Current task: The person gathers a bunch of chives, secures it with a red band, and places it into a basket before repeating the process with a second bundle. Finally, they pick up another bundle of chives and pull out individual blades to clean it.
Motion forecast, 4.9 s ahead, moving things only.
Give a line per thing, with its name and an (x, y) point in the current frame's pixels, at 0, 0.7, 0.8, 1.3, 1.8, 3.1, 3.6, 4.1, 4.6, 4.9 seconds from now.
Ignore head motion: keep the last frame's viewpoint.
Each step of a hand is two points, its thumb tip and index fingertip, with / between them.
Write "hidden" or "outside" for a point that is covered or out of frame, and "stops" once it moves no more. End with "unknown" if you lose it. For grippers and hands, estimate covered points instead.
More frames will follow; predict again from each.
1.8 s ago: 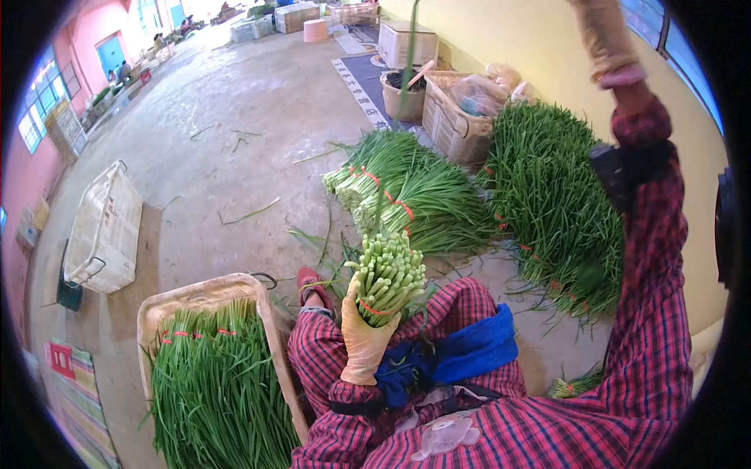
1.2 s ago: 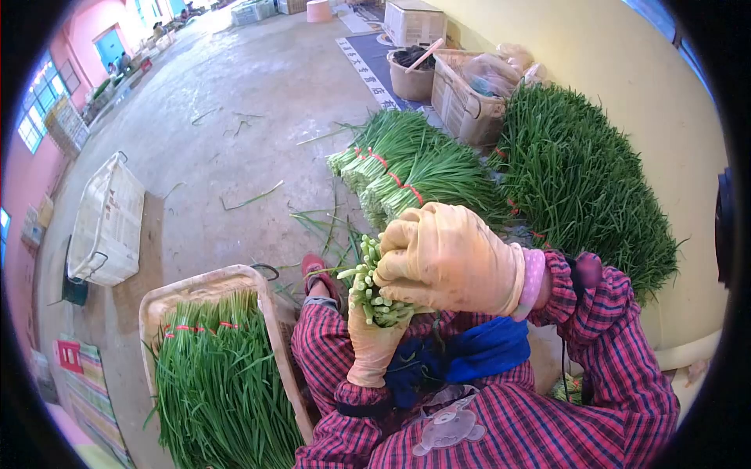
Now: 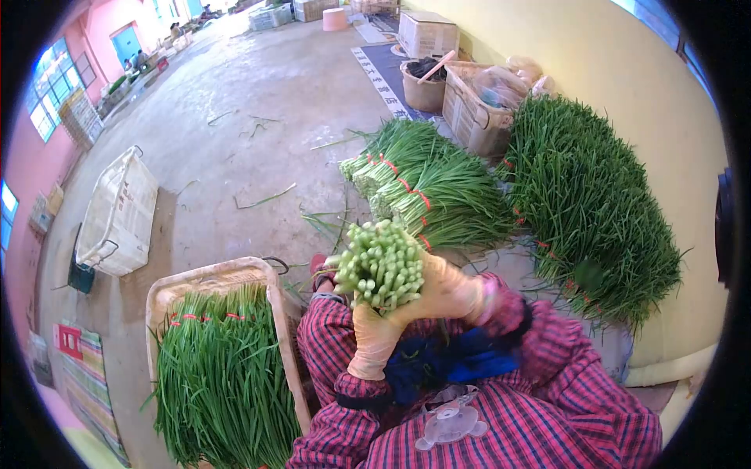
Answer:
bundle of chives with red band: (380, 265) (385, 311) (387, 313) (373, 323) (388, 316) (399, 308) (386, 309) (362, 319) (366, 314) (358, 308)
single chive blade: hidden hidden hidden hidden hidden (480, 241) (337, 136) hidden hidden hidden
left hand: (413, 295)/(384, 267) (450, 327)/(331, 269) (454, 332)/(349, 268) (437, 331)/(337, 277) (441, 324)/(356, 278) (443, 321)/(360, 275) (423, 320)/(344, 277) (408, 327)/(318, 285) (410, 322)/(327, 276) (402, 319)/(322, 274)
right hand: (388, 324)/(376, 236) (394, 329)/(398, 262) (394, 338)/(401, 269) (427, 338)/(409, 312) (441, 314)/(437, 298) (515, 171)/(519, 172) (442, 85)/(433, 55) (409, 305)/(397, 290) (419, 302)/(416, 290) (435, 198)/(427, 171)

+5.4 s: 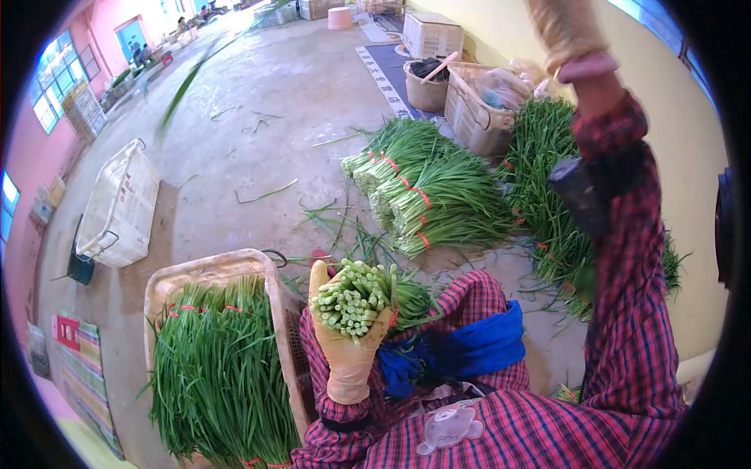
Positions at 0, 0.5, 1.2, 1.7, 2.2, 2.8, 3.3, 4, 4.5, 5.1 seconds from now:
bundle of chives with red band: (356, 299) (348, 301) (359, 300) (361, 301) (372, 302) (372, 307) (389, 309) (381, 308) (392, 308) (398, 311)
left hand: (392, 310)/(323, 265) (390, 311)/(316, 269) (398, 313)/(324, 267) (402, 313)/(331, 266) (410, 316)/(344, 267) (404, 311)/(349, 270) (428, 322)/(365, 267) (418, 316)/(349, 264) (424, 319)/(365, 269) (428, 315)/(377, 270)
right hand: outside (386, 284)/(387, 269) outside (392, 279)/(398, 266) outside (395, 296)/(392, 278) (414, 290)/(423, 273) (395, 289)/(394, 276) (391, 291)/(400, 278) (397, 296)/(405, 283)

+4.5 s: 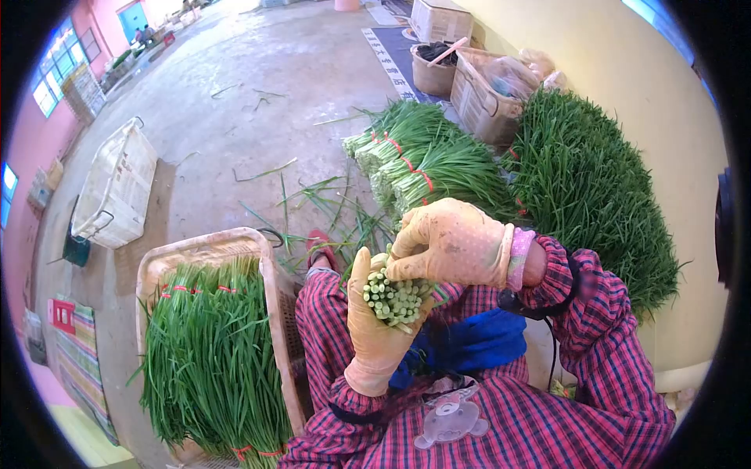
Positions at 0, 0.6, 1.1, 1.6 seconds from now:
left hand: (428, 308)/(369, 251) (434, 304)/(381, 252) (382, 268)/(402, 247) (435, 300)/(363, 245)
right hand: (397, 276)/(406, 263) (403, 282)/(411, 268) (409, 276)/(419, 262) (552, 6)/(541, 5)

